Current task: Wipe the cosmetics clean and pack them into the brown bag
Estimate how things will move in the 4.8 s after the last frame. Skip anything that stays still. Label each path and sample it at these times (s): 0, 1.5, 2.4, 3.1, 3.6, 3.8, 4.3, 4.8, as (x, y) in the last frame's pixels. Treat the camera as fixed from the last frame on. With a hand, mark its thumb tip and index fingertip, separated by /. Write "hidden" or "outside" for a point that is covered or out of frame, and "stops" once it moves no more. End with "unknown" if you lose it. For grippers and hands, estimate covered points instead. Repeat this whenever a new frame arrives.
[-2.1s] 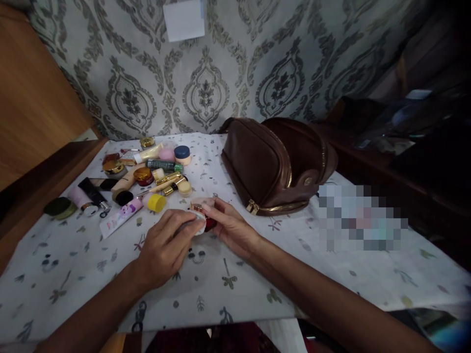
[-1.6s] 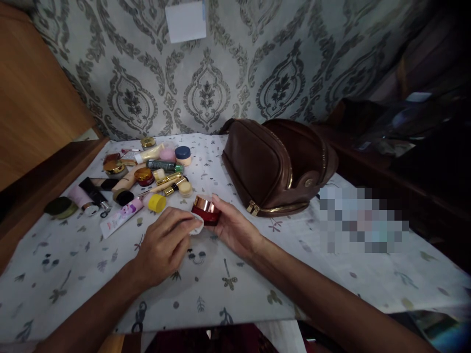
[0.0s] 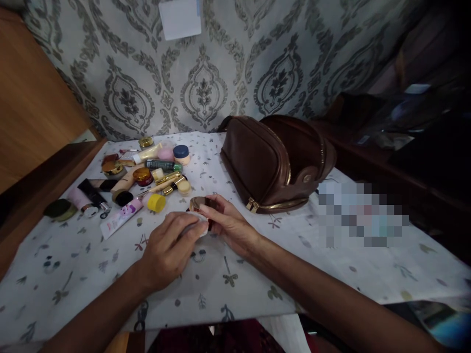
white wipe: (200, 224) (196, 224) (200, 226) (200, 220) (198, 222) (192, 217) (200, 219) (194, 224)
left hand: (193, 231)/(211, 225) (187, 228)/(203, 225) (195, 233)/(210, 230) (193, 231)/(211, 223) (191, 229)/(207, 226) (183, 223)/(201, 216) (202, 238)/(214, 230) (183, 224)/(202, 219)
right hand: (199, 204)/(201, 200) (208, 191)/(199, 199) (205, 197)/(200, 196) (200, 204)/(200, 201) (211, 190)/(199, 197) (205, 198)/(199, 199) (200, 203)/(199, 202) (217, 186)/(197, 199)

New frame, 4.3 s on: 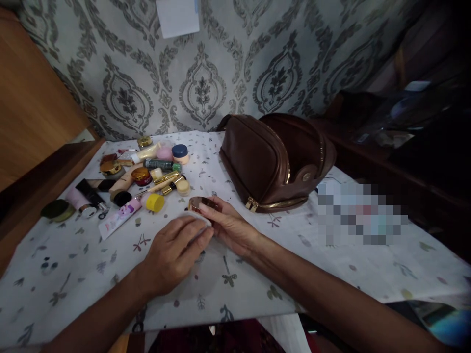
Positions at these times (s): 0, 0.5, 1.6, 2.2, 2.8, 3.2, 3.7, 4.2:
red faceted jar with metallic lid: (202, 207) (201, 205) (196, 205) (192, 217) (196, 205) (194, 204) (198, 209) (195, 213)
white wipe: (199, 219) (192, 224) (181, 223) (179, 220) (178, 224) (182, 225) (192, 229) (185, 225)
left hand: (201, 238)/(212, 230) (181, 224)/(201, 219) (180, 218)/(187, 211) (174, 218)/(187, 206) (175, 212)/(185, 201) (178, 220)/(189, 207) (183, 230)/(202, 232) (177, 223)/(194, 215)
right hand: (198, 203)/(197, 202) (215, 186)/(195, 198) (205, 194)/(192, 197) (195, 207)/(185, 208) (205, 195)/(195, 196) (202, 195)/(191, 200) (204, 192)/(190, 201) (197, 204)/(186, 204)

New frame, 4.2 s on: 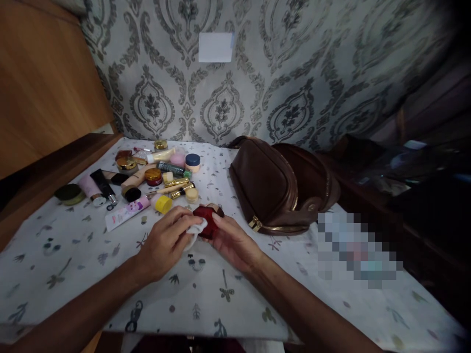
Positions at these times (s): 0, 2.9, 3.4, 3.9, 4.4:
red faceted jar with metallic lid: (208, 221) hidden hidden hidden (279, 162)
white wipe: (197, 230) (317, 229) (316, 230) (317, 226) (323, 228)
left hand: (188, 227)/(207, 223) (314, 219)/(322, 222) (308, 219)/(322, 222) (313, 219)/(320, 220) (315, 220)/(319, 224)

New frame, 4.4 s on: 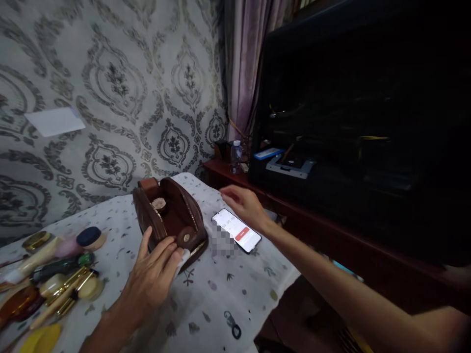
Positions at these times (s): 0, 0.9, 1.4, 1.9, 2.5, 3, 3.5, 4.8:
white wipe: (183, 258) (155, 303) (137, 332) (65, 315) outside hidden hidden hidden
frosted jar with gold lid: (38, 242) (38, 242) (38, 242) (38, 242) (38, 242) (38, 242) (38, 242) (94, 340)
left hand: (173, 257)/(183, 254) (153, 322)/(168, 306) (135, 332)/(142, 321) (61, 319)/(75, 305) outside outside outside outside/(69, 331)
right hand: (221, 196)/(216, 196) (161, 199)/(157, 198) unknown

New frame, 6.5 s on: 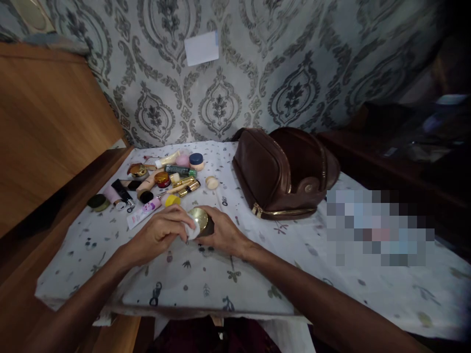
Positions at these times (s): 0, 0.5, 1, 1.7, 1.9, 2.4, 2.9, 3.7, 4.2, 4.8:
white wipe: (192, 229) (181, 226) (208, 232) (184, 240) (190, 243) (200, 235) (171, 229) (191, 228) (186, 231) (184, 225)
frosted jar with gold lid: (202, 223) (199, 225) (206, 233) (196, 215) (197, 213) (202, 220) (194, 226) (202, 219) (208, 214) (206, 215)
left hand: (182, 226)/(186, 247) (179, 210)/(184, 211) (203, 228)/(210, 236) (181, 221)/(177, 219) (187, 228)/(188, 227) (198, 228)/(208, 222) (181, 209)/(184, 210) (180, 232)/(194, 238) (184, 218)/(190, 211) (174, 229)/(188, 230)
right hand: (195, 240)/(192, 213) (195, 239)/(196, 199) (194, 239)/(198, 196) (194, 232)/(199, 211) (196, 229)/(201, 211) (199, 233)/(197, 211) (196, 239)/(189, 213) (196, 232)/(195, 208) (196, 226)/(200, 213) (198, 222)/(196, 203)

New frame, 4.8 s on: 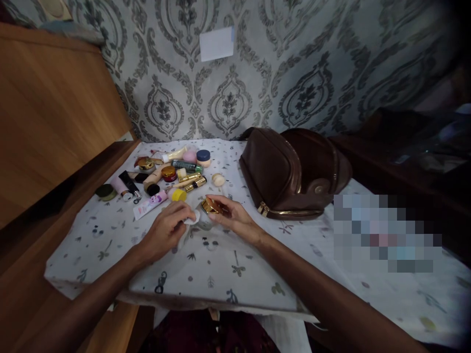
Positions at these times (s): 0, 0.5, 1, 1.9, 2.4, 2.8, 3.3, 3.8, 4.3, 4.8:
white wipe: (191, 218) (196, 208) (194, 211) (196, 215) (200, 211) (204, 214) (203, 210) (207, 219) (208, 210) (205, 212)
frosted jar with gold lid: (211, 211) (208, 213) (210, 213) (214, 216) (214, 214) (217, 213) (218, 216) stops
left hand: (182, 221)/(195, 223) (189, 209)/(202, 211) (190, 211)/(197, 215) (199, 212)/(202, 211) (203, 209)/(209, 207) (202, 214)/(210, 217) (205, 209)/(211, 208) (205, 218)/(210, 225) (211, 208)/(217, 211) (209, 208)/(215, 211)
right hand: (206, 216)/(203, 197) (210, 207)/(203, 195) (209, 204)/(204, 198) (211, 204)/(204, 198) (217, 211)/(207, 195) (215, 204)/(207, 197) (217, 201)/(207, 202) (216, 196)/(211, 209) (217, 199)/(219, 213) (219, 198)/(209, 204)

